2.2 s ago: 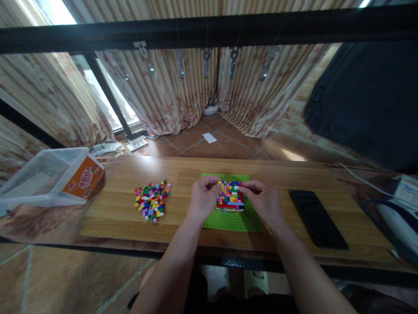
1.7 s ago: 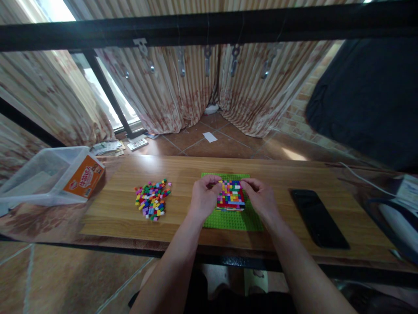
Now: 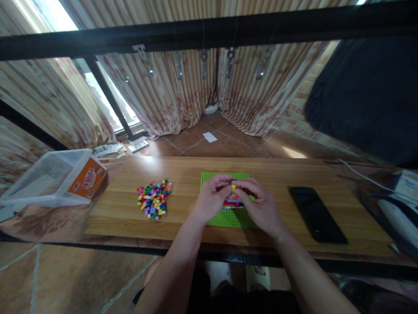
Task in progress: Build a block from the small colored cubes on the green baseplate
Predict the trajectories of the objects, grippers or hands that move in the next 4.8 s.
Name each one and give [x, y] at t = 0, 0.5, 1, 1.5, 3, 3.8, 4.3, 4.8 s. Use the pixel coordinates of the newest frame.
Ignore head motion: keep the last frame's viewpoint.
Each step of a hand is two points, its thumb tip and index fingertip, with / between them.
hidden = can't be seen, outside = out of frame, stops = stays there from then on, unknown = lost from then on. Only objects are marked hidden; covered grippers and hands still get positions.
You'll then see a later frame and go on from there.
left hand: [236, 189]/[235, 182] [237, 188]/[239, 185] [224, 182]/[225, 181] [222, 184]/[225, 183] [221, 186]/[225, 184] [213, 182]/[216, 180] [181, 179]/[184, 176] [169, 187]/[170, 185]
right hand: [236, 190]/[230, 186] [238, 190]/[236, 190] [252, 179]/[251, 183] [240, 185]/[240, 189] [237, 181]/[235, 182] [244, 178]/[234, 183] [238, 182]/[234, 184] [241, 181]/[235, 188]

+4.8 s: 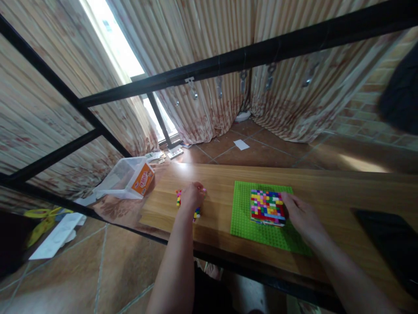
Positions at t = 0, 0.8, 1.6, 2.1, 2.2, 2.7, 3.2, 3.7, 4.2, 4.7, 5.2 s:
left hand: [204, 191]/[205, 190] [231, 183]/[233, 185] [274, 201]/[277, 203] [273, 201]/[275, 196] [272, 201]/[275, 196] stops
right hand: [282, 193]/[274, 200] [286, 190]/[274, 194] [287, 189]/[275, 196] [286, 190]/[274, 196] [287, 190]/[274, 196] [275, 197]/[273, 190] [275, 197]/[271, 190] stops

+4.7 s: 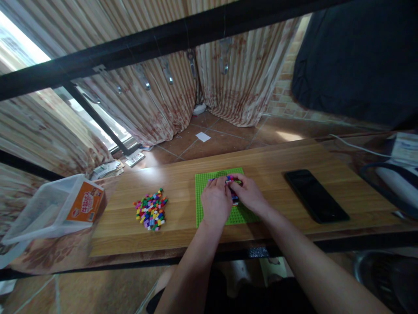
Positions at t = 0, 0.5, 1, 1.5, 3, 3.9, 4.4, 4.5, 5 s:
left hand: [225, 185]/[228, 180] [225, 185]/[228, 180] [225, 186]/[228, 181] [222, 186]/[227, 181] [162, 189]/[164, 188] [221, 189]/[226, 191] [218, 187]/[223, 188] [219, 188]/[224, 191] [216, 188]/[220, 196]
right hand: [229, 182]/[225, 179] [228, 181]/[225, 179] [227, 181]/[226, 178] [230, 177]/[226, 178] [224, 182]/[223, 181] [225, 180]/[222, 182] [224, 186]/[219, 183] [222, 189]/[216, 186] [224, 188]/[219, 189]

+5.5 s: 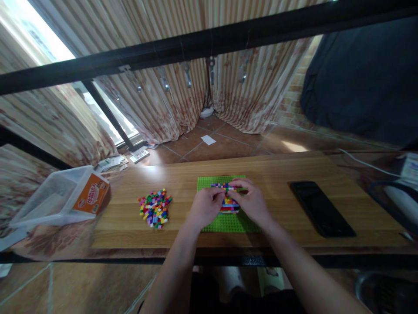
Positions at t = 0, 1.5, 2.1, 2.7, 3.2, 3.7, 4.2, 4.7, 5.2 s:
left hand: [223, 194]/[231, 198] [224, 197]/[231, 201] [160, 193]/[161, 189] [173, 185]/[175, 185] [221, 194]/[226, 196] [224, 192]/[227, 196] [222, 194]/[226, 189] stops
right hand: [229, 190]/[228, 187] [228, 188]/[229, 184] [232, 184]/[231, 182] [231, 182]/[231, 182] [232, 183]/[230, 182] [233, 183]/[230, 183] [230, 184]/[229, 182] [227, 189]/[226, 181] [227, 189]/[226, 181]

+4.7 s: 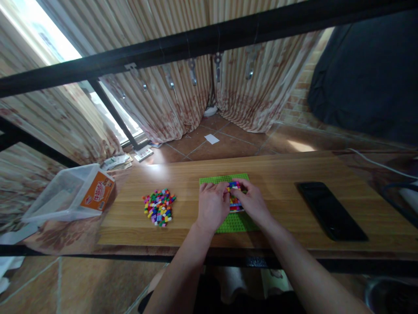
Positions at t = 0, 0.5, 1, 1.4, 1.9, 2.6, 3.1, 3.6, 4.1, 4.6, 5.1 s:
left hand: [226, 193]/[230, 189] [226, 193]/[230, 189] [216, 190]/[221, 184] [215, 189]/[217, 186] [224, 191]/[220, 183] [224, 190]/[219, 181] [223, 185]/[226, 186] [220, 183]/[224, 184] [203, 188]/[207, 189] [167, 222]/[172, 221] [177, 207]/[179, 209]
right hand: [232, 189]/[230, 181] [232, 189]/[230, 181] [234, 186]/[231, 182] [232, 186]/[232, 183] [235, 184]/[232, 184] [233, 184]/[232, 185] [228, 185]/[231, 187] [238, 182]/[232, 187] stops

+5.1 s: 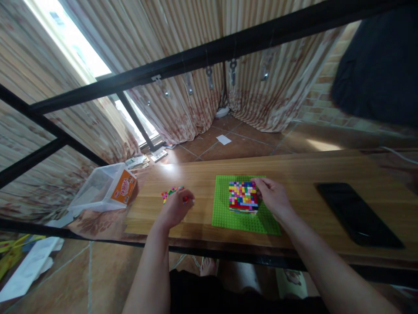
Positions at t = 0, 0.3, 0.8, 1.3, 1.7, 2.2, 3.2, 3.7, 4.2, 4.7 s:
small white cube: hidden hidden [237, 180] [250, 178] [252, 179] hidden hidden hidden hidden hidden
small yellow cube: hidden hidden [241, 182] [251, 182] [251, 182] [251, 184] hidden hidden hidden hidden
left hand: [192, 203]/[194, 204] [215, 189]/[214, 191] [241, 182]/[239, 179] [251, 181]/[252, 181] [252, 184]/[253, 187] [250, 187]/[252, 190] [228, 186]/[234, 188] stops
right hand: [254, 179]/[249, 182] [256, 176]/[251, 180] [243, 188]/[242, 183] [247, 186]/[249, 178] [253, 181]/[251, 182] [252, 183]/[251, 183] [241, 189]/[241, 190] [240, 190]/[239, 190] [239, 188]/[243, 182] [238, 190]/[242, 182]

